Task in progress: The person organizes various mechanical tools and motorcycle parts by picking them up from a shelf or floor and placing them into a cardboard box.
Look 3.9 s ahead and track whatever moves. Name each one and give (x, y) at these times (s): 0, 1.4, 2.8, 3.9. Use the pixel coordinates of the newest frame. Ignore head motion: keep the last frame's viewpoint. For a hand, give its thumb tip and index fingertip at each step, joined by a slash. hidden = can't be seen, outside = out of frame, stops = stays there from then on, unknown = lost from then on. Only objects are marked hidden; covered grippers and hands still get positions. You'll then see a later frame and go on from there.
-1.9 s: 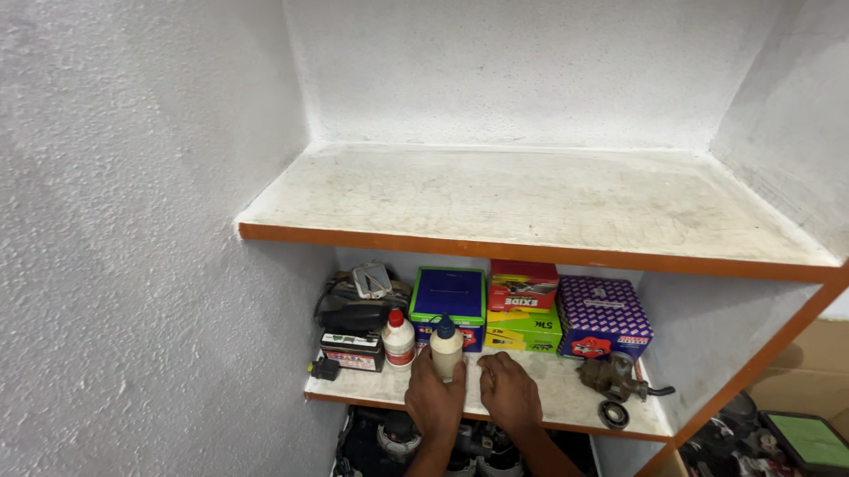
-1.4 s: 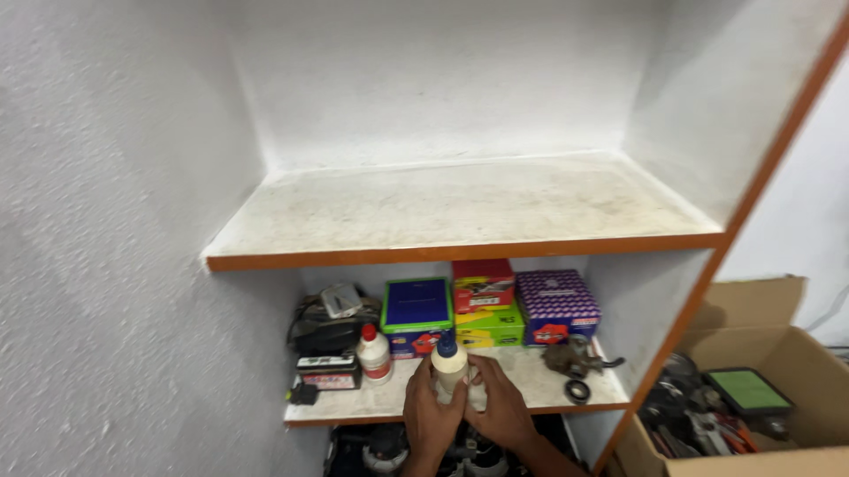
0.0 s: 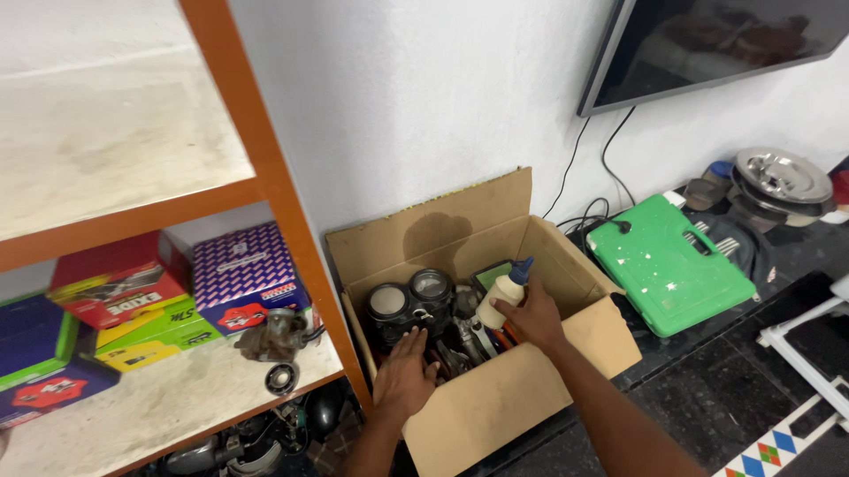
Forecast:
cream bottle with blue cap: (503, 297) (501, 329) (493, 340) (493, 340)
left hand: (431, 364)/(421, 329) (433, 363)/(420, 332) (435, 357)/(429, 336) outside
right hand: (494, 302)/(519, 276) (496, 324)/(505, 313) (509, 299)/(495, 297) outside

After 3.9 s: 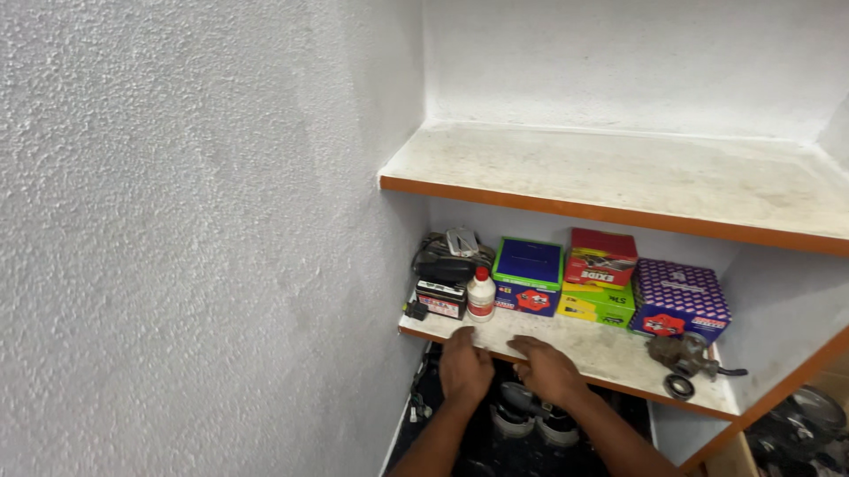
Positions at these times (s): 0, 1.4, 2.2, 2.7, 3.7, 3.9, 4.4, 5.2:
small black switch with yellow button: (415, 310) (475, 320) (776, 382) outside outside outside hidden hidden
left hand: (484, 350)/(472, 327) (483, 334)/(456, 303) (763, 406)/(778, 340) outside outside/(838, 464) outside/(836, 464) outside/(836, 474) outside
right hand: (519, 369)/(512, 342) (497, 353)/(490, 344) (795, 356)/(749, 362) outside outside outside outside outside

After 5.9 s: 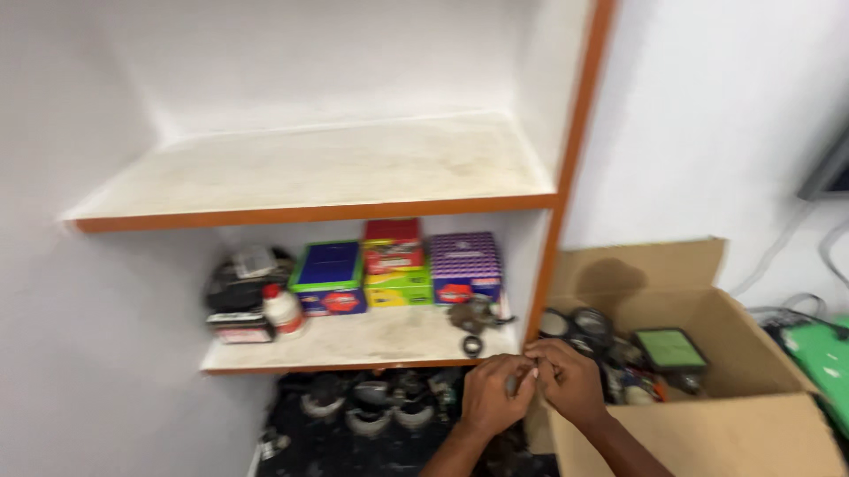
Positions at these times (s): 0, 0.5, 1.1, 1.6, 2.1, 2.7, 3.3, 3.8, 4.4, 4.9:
cream bottle with blue cap: (638, 395) (638, 395) (638, 395) (638, 395) (638, 395) (638, 395) (638, 395) (638, 395) (655, 405) (656, 408)
white bottle with red cap and red label: (283, 311) (283, 311) (281, 308) (298, 322) (343, 309) (488, 314) (664, 332) (711, 348) (686, 387) (687, 389)
left hand: (533, 373)/(530, 363) (342, 366)/(338, 352) (266, 316)/(252, 288) (283, 319)/(274, 301) (285, 287)/(295, 285) (443, 279)/(451, 280) (598, 339)/(599, 327) (632, 376)/(624, 361) (669, 394)/(667, 373) (669, 395)/(666, 379)
right hand: (542, 357)/(532, 350) (370, 356)/(362, 338) (356, 370)/(355, 352) (356, 368)/(356, 352) (337, 371)/(371, 317) (491, 361)/(507, 319) (701, 358)/(663, 338) (721, 343)/(719, 337) (692, 392)/(697, 365) (700, 384)/(704, 376)

